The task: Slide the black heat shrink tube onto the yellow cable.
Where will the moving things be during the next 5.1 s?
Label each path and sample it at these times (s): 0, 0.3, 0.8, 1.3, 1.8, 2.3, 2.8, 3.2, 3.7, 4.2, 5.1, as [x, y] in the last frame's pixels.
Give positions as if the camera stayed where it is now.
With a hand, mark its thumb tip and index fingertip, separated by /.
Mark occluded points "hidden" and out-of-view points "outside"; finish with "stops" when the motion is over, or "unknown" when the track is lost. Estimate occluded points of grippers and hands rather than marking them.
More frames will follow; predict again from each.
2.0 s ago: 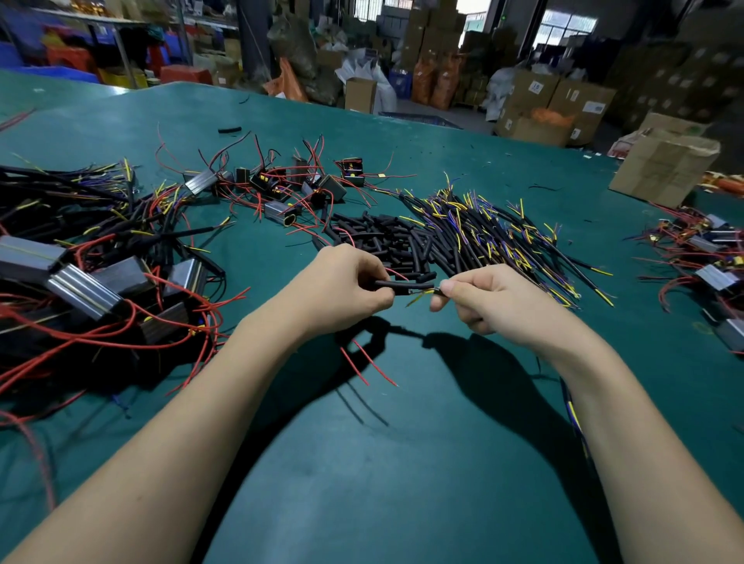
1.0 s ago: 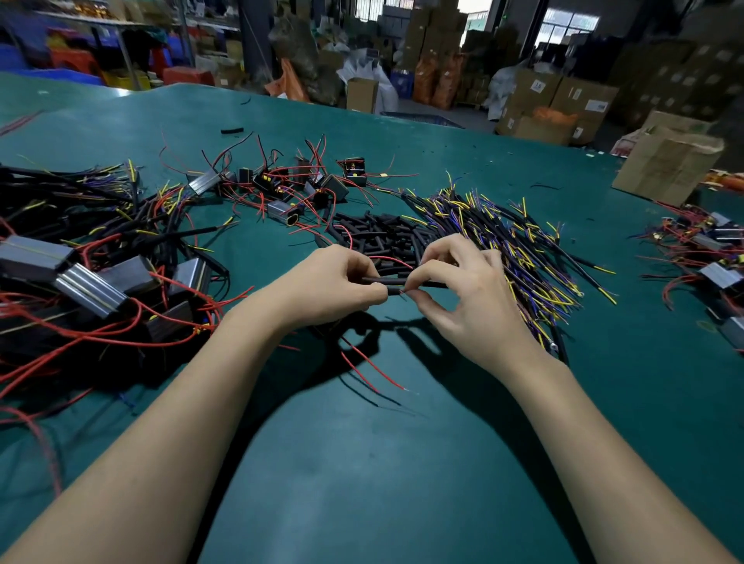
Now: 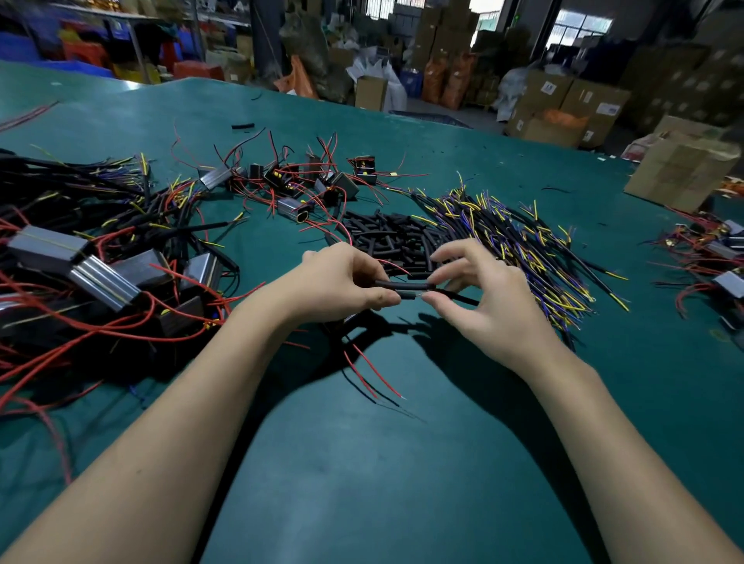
metal box component with red wires: [339, 327] [341, 329] hidden hidden hidden hidden hidden hidden [329, 273] stops
black cable with yellow and blue wires: [471, 301] [485, 297] [485, 295] [484, 298] [487, 300] [495, 290] [486, 290] [482, 287] [483, 289] stops
black heat shrink tube: [402, 285] [404, 284] [403, 279] [409, 284] [431, 281] [401, 289] [392, 292] [401, 284] [400, 280] hidden hidden
left hand: [405, 291]/[391, 297] [410, 289]/[396, 293] [414, 286]/[406, 271] [408, 285]/[412, 281] [420, 278]/[429, 273] [420, 287]/[431, 281] [409, 288]/[420, 284] [422, 283]/[429, 277] [415, 284]/[420, 282] [427, 282]/[435, 277] [422, 286]/[429, 285]
right hand: [422, 297]/[427, 270] [434, 292]/[432, 297] [437, 289]/[441, 296] [437, 295]/[443, 304] [447, 290]/[449, 292] [449, 288]/[448, 291] [442, 290]/[439, 293] [444, 290]/[441, 283] [435, 285]/[436, 282] [438, 286]/[439, 284] [438, 291]/[438, 290]

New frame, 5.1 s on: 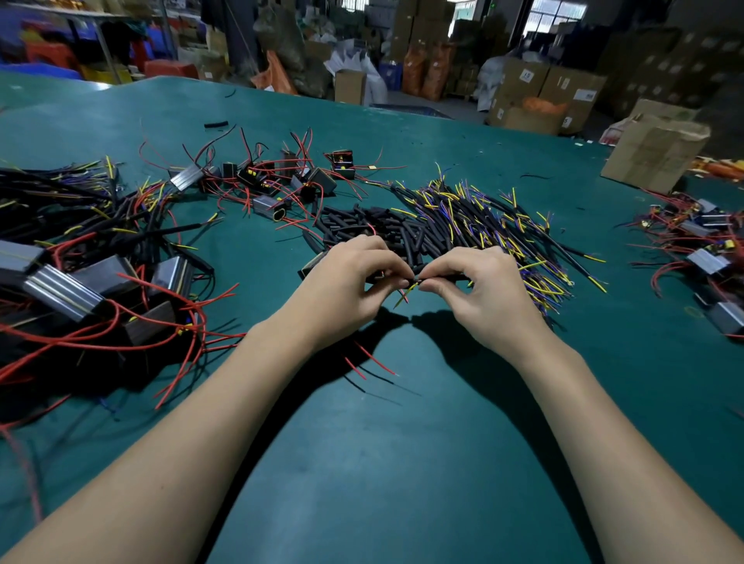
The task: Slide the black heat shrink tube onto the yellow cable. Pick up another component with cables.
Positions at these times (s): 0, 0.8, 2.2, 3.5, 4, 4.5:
metal box component with red wires: [312, 267] [340, 318] [377, 319] [123, 314] stops
black cable with yellow and blue wires: [470, 280] [469, 275] [472, 230] hidden hidden hidden
black heat shrink tube: hidden [400, 282] [428, 255] hidden hidden hidden
metal box component with red wires: [321, 181] [321, 181] [321, 181] [321, 181] [313, 182] [305, 183]
left hand: [404, 279]/[411, 277] [384, 263]/[388, 264] [404, 295]/[380, 227] unknown
right hand: [420, 283]/[420, 282] [427, 283]/[433, 279] [463, 236]/[457, 221] unknown

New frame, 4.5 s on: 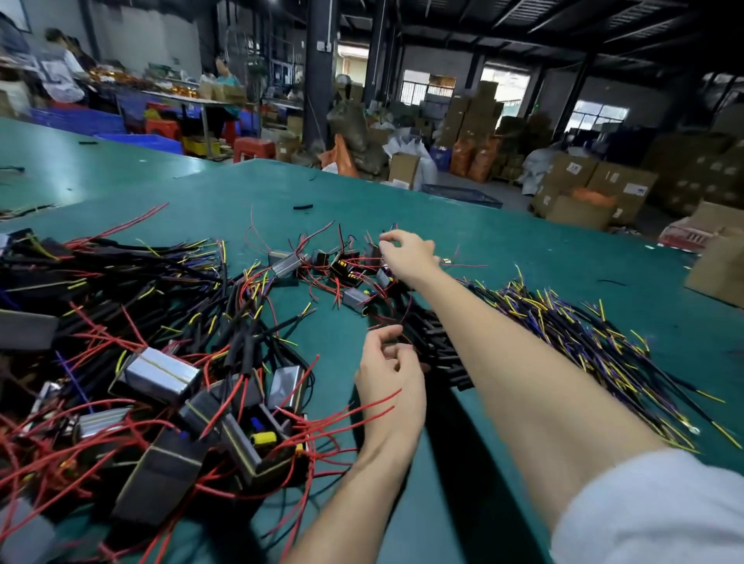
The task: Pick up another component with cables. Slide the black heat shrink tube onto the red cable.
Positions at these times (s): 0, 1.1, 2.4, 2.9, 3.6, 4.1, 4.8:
metal box component with red wires: [388, 277] [502, 347] [515, 446] [490, 421] [478, 436] [454, 431] [458, 430]
left hand: [402, 347]/[407, 329] [424, 315]/[443, 329] [507, 397]/[524, 393] [499, 356]/[505, 364] [509, 352]/[507, 363] [477, 347]/[494, 339] [474, 360]/[500, 347]
right hand: [385, 243]/[375, 239] [530, 304]/[529, 287] [516, 373]/[504, 366] [524, 370]/[525, 365] [514, 380]/[501, 371] [522, 391]/[513, 388] [499, 376]/[485, 367]

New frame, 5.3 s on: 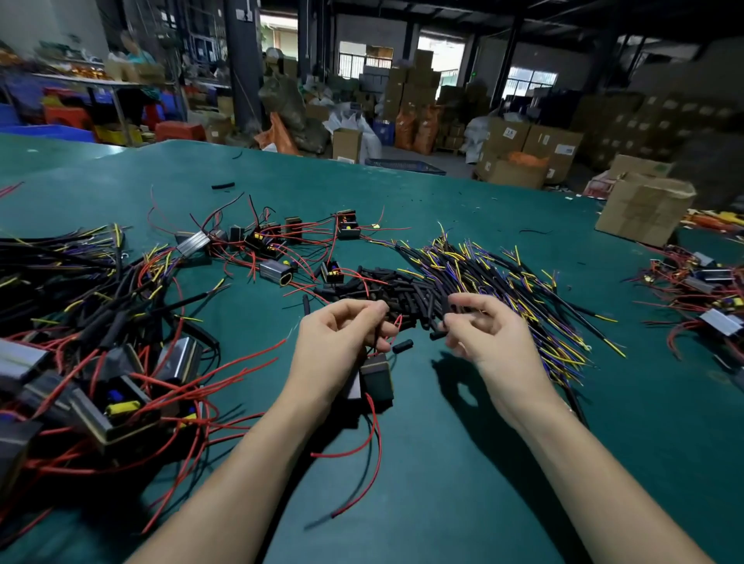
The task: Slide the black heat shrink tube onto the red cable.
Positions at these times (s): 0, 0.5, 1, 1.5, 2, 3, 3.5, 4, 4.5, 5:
metal box component with red wires: [375, 379] [380, 385] [381, 388] [384, 388] [384, 389] [395, 387] [389, 399] [387, 400] [383, 396] [383, 395]
black heat shrink tube: [456, 310] [444, 309] [433, 312] [452, 302] [434, 315] [403, 347] hidden hidden hidden hidden
black heat shrink tube: hidden hidden hidden hidden hidden hidden hidden [438, 334] [456, 313] [434, 321]
left hand: [383, 304]/[387, 313] [405, 321]/[412, 326] [405, 322]/[410, 328] [410, 324]/[413, 329] [407, 325]/[412, 329] [394, 319]/[405, 303] [429, 332]/[432, 339] [404, 322]/[401, 334] [412, 332]/[393, 326] [410, 329]/[416, 323]
right hand: [445, 318]/[445, 303] [442, 306]/[439, 304] [444, 304]/[434, 309] [458, 299]/[448, 305] [441, 309]/[432, 315] [404, 337]/[413, 354] [441, 333]/[443, 329] [436, 335]/[432, 319] [457, 308]/[452, 295] [446, 307]/[442, 305]

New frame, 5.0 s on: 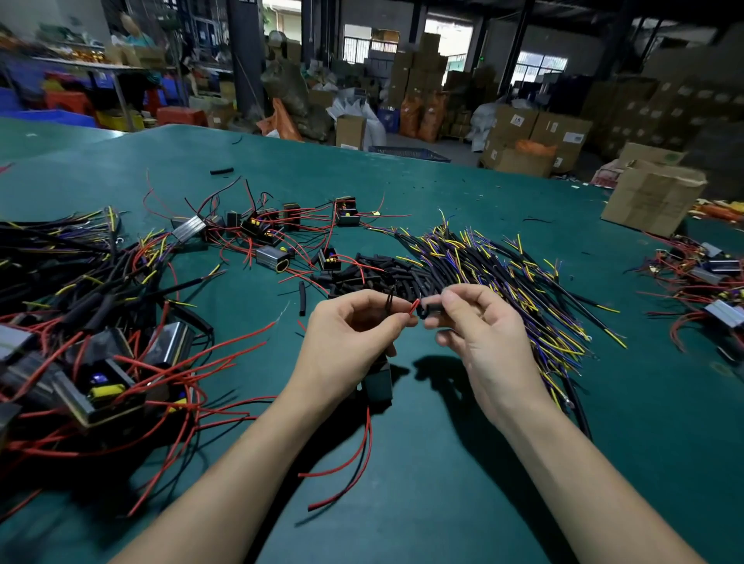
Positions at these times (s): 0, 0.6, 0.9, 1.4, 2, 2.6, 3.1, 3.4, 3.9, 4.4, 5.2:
black heat shrink tube: [430, 308] [430, 318] [439, 321] [437, 309] [440, 312] [439, 312] [436, 315] [437, 314] [420, 330] [397, 332] hidden
left hand: [405, 316]/[412, 310] [406, 320]/[419, 316] [424, 329]/[423, 327] [407, 316]/[411, 327] [414, 321]/[416, 330] [412, 321]/[416, 330] [412, 322]/[416, 332] [413, 323]/[417, 333] [425, 331]/[404, 314] [404, 304]/[396, 325] [413, 320]/[409, 342]
right hand: [442, 294]/[439, 292] [429, 306]/[425, 307] [435, 306]/[435, 315] [438, 307]/[433, 294] [444, 287]/[451, 305] [443, 287]/[452, 306] [433, 294]/[443, 309] [438, 290]/[444, 308] [415, 303]/[425, 326] [391, 339]/[399, 342] [421, 310]/[419, 312]

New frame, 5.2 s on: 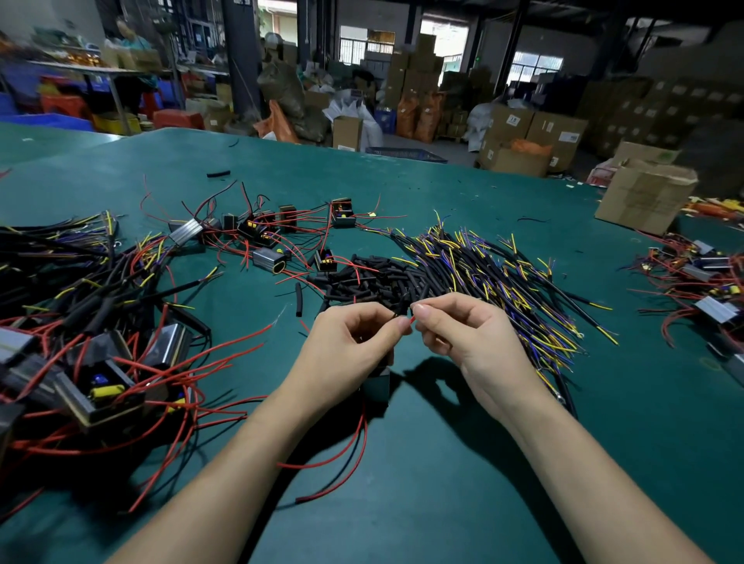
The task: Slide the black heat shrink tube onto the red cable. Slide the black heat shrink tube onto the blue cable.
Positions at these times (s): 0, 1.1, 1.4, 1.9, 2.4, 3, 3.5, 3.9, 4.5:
black cable with yellow and blue wires: hidden [496, 263] [473, 278] [434, 299] [431, 302] [458, 293] [430, 331] hidden hidden
left hand: [407, 320]/[403, 341] [390, 308]/[399, 325] [390, 307]/[399, 323] [396, 309]/[403, 322] [401, 314]/[408, 328] [398, 313]/[406, 329] [399, 311]/[407, 322] stops
right hand: [415, 310]/[412, 312] [504, 278]/[503, 281] [469, 303]/[458, 308] [437, 338]/[423, 343] [429, 347]/[415, 348] [429, 335]/[428, 338] [446, 347]/[451, 354] [491, 299]/[491, 309] [503, 274]/[506, 281]

